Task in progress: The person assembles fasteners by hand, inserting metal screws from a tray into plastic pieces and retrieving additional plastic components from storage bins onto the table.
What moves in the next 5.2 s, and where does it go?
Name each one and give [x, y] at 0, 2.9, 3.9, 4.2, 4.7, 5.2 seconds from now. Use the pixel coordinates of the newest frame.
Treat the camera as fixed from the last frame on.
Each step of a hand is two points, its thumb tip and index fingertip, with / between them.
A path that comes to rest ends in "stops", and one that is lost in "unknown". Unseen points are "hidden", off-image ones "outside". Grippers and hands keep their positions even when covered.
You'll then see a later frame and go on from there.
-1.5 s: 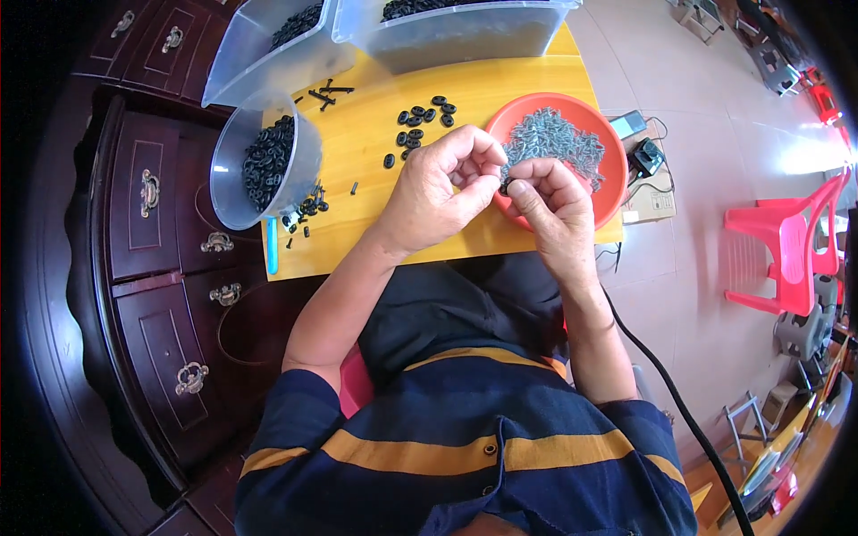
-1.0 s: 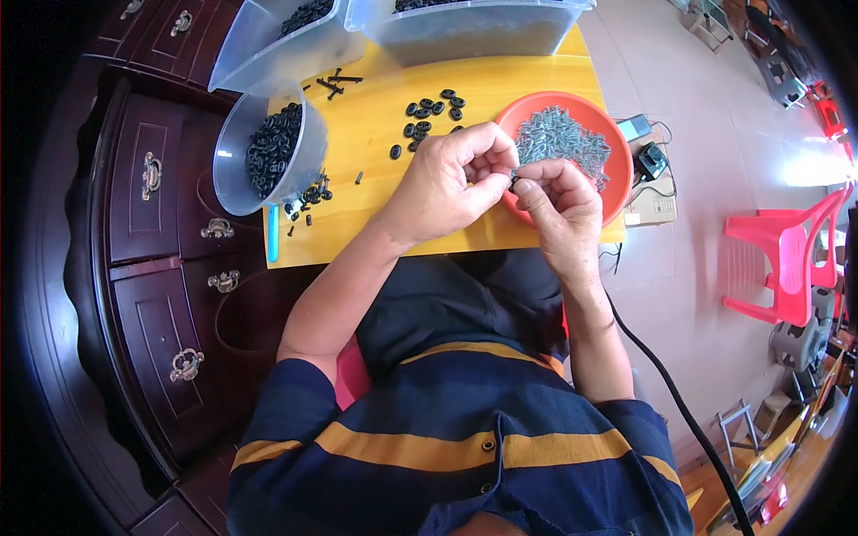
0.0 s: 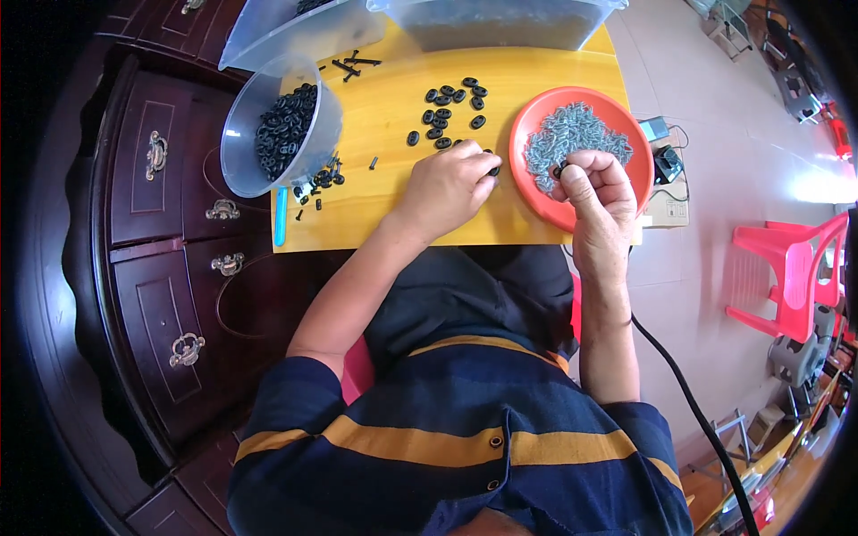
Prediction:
black oval plastic piece: [559, 172] hidden [510, 197] [512, 194] [516, 190] [528, 181]
black oval plastic piece: [493, 170] [490, 187] [495, 187] [505, 190] [512, 188] [525, 180]
left hand: [492, 180]/[496, 162] [484, 193]/[494, 176] [491, 193]/[503, 174] [502, 196]/[513, 176] [509, 192]/[523, 171] [529, 194]/[543, 152]

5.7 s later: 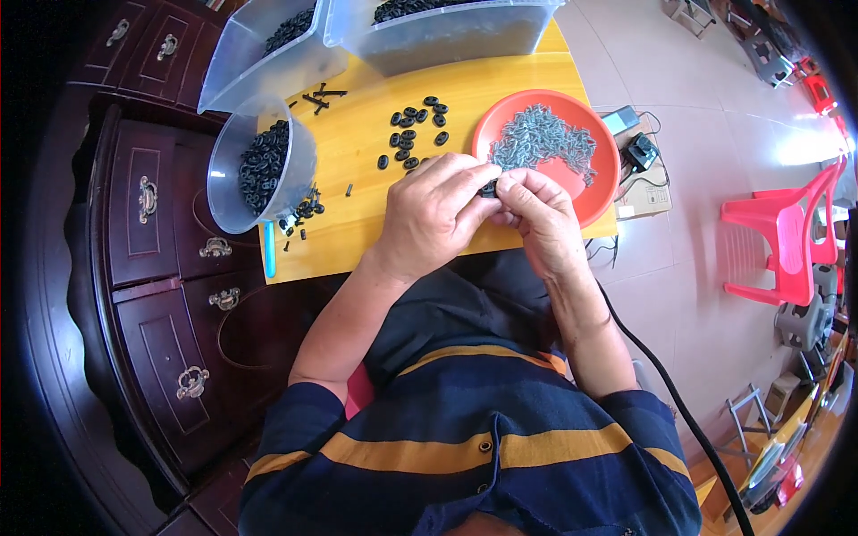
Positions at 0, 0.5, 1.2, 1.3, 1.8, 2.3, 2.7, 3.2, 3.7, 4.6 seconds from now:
black oval plastic piece: [491, 189] [499, 188] [483, 196] [455, 196] hidden hidden hidden hidden hidden hidden
black oval plastic piece: [488, 189] [497, 189] [479, 197] [451, 195] hidden hidden hidden hidden hidden hidden
small bunch of black plastic pieces: [413, 130] [413, 130] [413, 130] [413, 130] [413, 130] [439, 129] [464, 139] [441, 149] [420, 158] [434, 193]
left hand: [491, 199]/[494, 172] [497, 196]/[502, 174] [483, 206]/[488, 183] [451, 199]/[459, 187] [351, 111]/[324, 64] [456, 154]/[439, 93] [477, 191]/[476, 142] [490, 179]/[473, 120] [481, 184]/[482, 164] [450, 204]/[423, 142]
right hand: [506, 181]/[498, 183] [516, 181]/[507, 185] [499, 193]/[491, 197] [484, 207]/[477, 213] [440, 275]/[439, 275] [433, 324]/[429, 332] [475, 258]/[461, 258] [488, 241]/[473, 241] [483, 237]/[462, 242] [466, 222]/[425, 246]

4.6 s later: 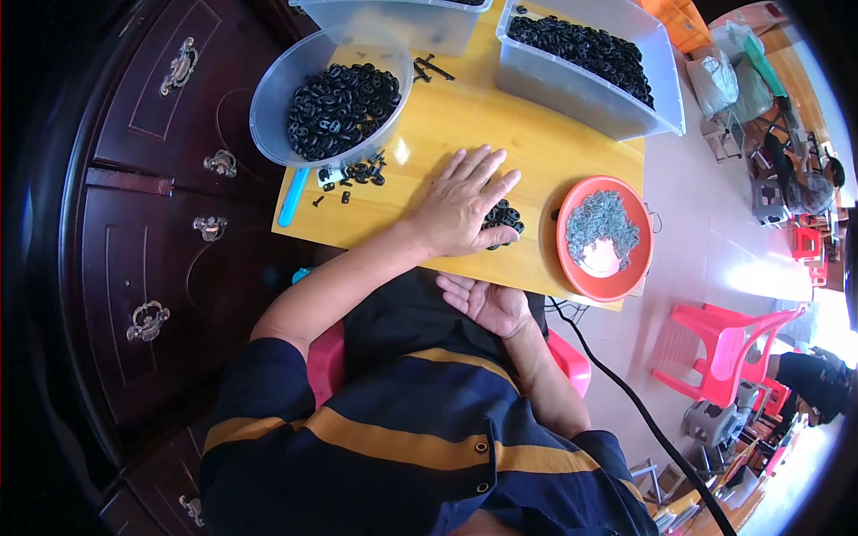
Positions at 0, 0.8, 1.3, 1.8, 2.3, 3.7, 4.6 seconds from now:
small bunch of black plastic pieces: [503, 220] [506, 259] [482, 218] [445, 160] [391, 83] hidden hidden
left hand: [512, 236]/[516, 171] [492, 287]/[516, 255] [476, 321]/[495, 303] [482, 335]/[497, 314] [395, 256]/[399, 245] [443, 288]/[444, 281] [498, 213]/[483, 151]
right hand: [500, 251]/[452, 256] [496, 256]/[454, 255] [482, 271]/[457, 270] [482, 288]/[467, 284] [422, 45]/[395, 46] [554, 84]/[560, 85] outside/[598, 13]

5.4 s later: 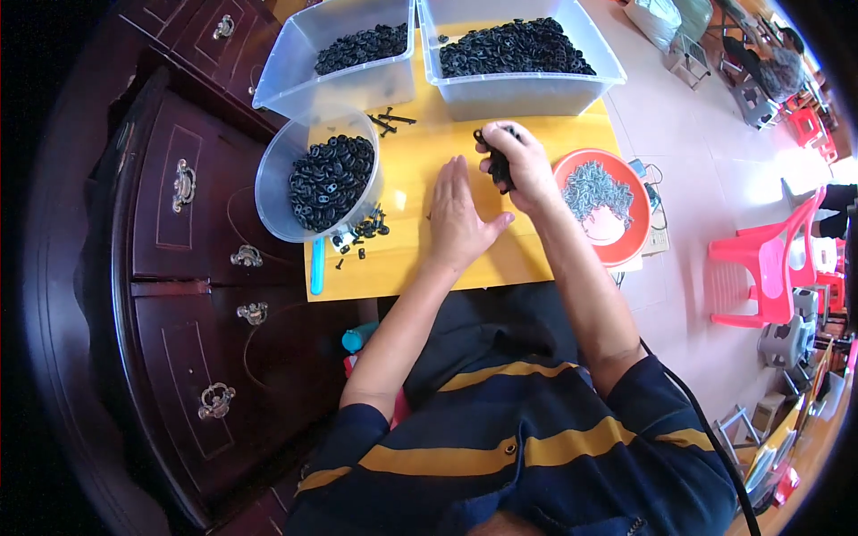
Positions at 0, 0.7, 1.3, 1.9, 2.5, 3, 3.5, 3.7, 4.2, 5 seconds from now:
large handful of black plastic pieces: [497, 161] [499, 194] [495, 201] [495, 201] [514, 202] [510, 188] stops
black oval plastic piece: hidden hidden hidden hidden hidden hidden [487, 245] [480, 232] [469, 205] [469, 205]
left hand: [507, 213]/[460, 158] [498, 209]/[480, 161] [468, 192]/[456, 156] [452, 183]/[451, 153] [493, 157]/[485, 134] [493, 247]/[497, 229] [487, 255]/[488, 241] [482, 239]/[482, 225] [497, 254]/[499, 243] [539, 239]/[533, 238]
right hand: [490, 126]/[484, 135] [492, 186]/[496, 167] [543, 223]/[532, 207] [606, 254]/[582, 250] [596, 248]/[575, 251] [513, 285]/[504, 287] [496, 308]/[495, 312] [500, 307]/[501, 307] [504, 307]/[503, 302] [543, 255]/[537, 258]

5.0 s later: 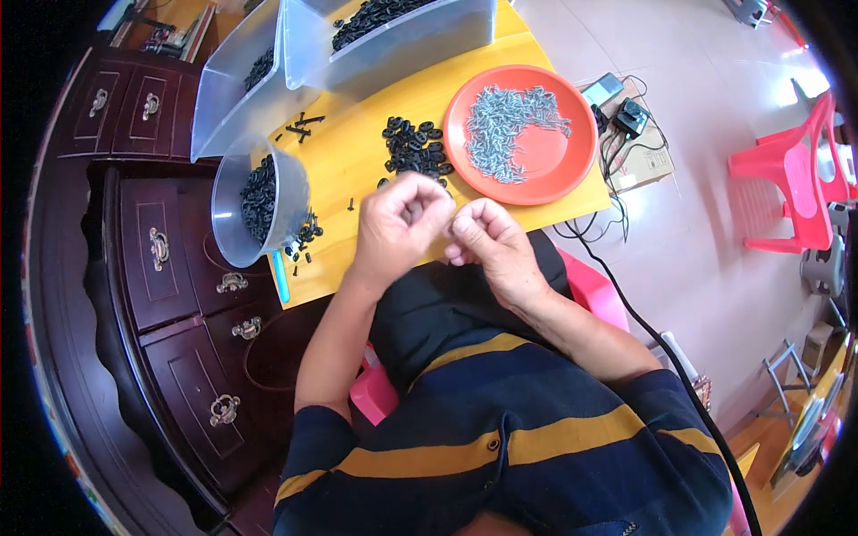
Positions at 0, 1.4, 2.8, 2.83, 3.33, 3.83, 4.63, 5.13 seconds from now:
black oval plastic piece: hidden hidden [455, 225] [454, 226] [449, 231] [450, 235] [469, 212] [471, 208]
left hand: [446, 202]/[439, 204] [518, 135]/[516, 132] [427, 225]/[428, 206] [428, 226]/[428, 207] [429, 229]/[430, 210] [433, 237]/[434, 217] [438, 216]/[441, 195] [444, 216]/[446, 208]
right hand: [458, 219]/[456, 223] [439, 241]/[436, 243] [461, 224]/[458, 212] [460, 225]/[458, 213] [455, 233]/[452, 219] [453, 240]/[451, 229] [475, 214]/[472, 202] [481, 210]/[478, 200]

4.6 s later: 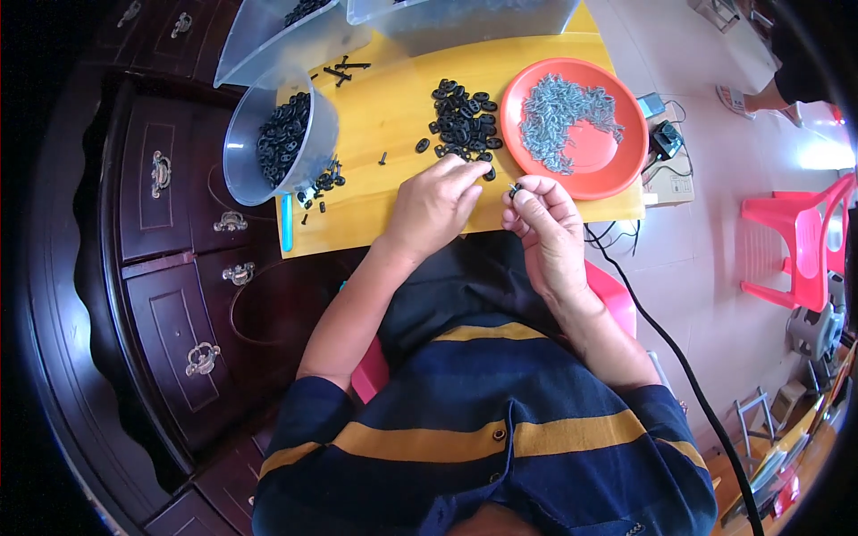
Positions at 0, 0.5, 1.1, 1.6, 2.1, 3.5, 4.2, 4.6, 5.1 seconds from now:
black oval plastic piece: [515, 192] [518, 189] [520, 189] [519, 189] [515, 193] [495, 205] [493, 206] [499, 203] [502, 202]
black oval plastic piece: [489, 174] [491, 185] [497, 196] [496, 193] [496, 195] [482, 201] [489, 207] [496, 203] [500, 202]
left hand: [478, 189]/[486, 169] [485, 190]/[490, 183] [493, 201]/[497, 193] [496, 199]/[499, 182] [489, 199]/[497, 191] [482, 214]/[490, 188] [493, 225]/[500, 185] [498, 210]/[502, 183] [500, 210]/[504, 188]
right hand: [522, 195]/[520, 183] [528, 193]/[526, 182] [530, 191]/[526, 178] [530, 192]/[526, 179] [526, 196]/[521, 182] [503, 207]/[503, 198] [505, 200]/[493, 206] [518, 196]/[507, 198] [518, 197]/[509, 205]

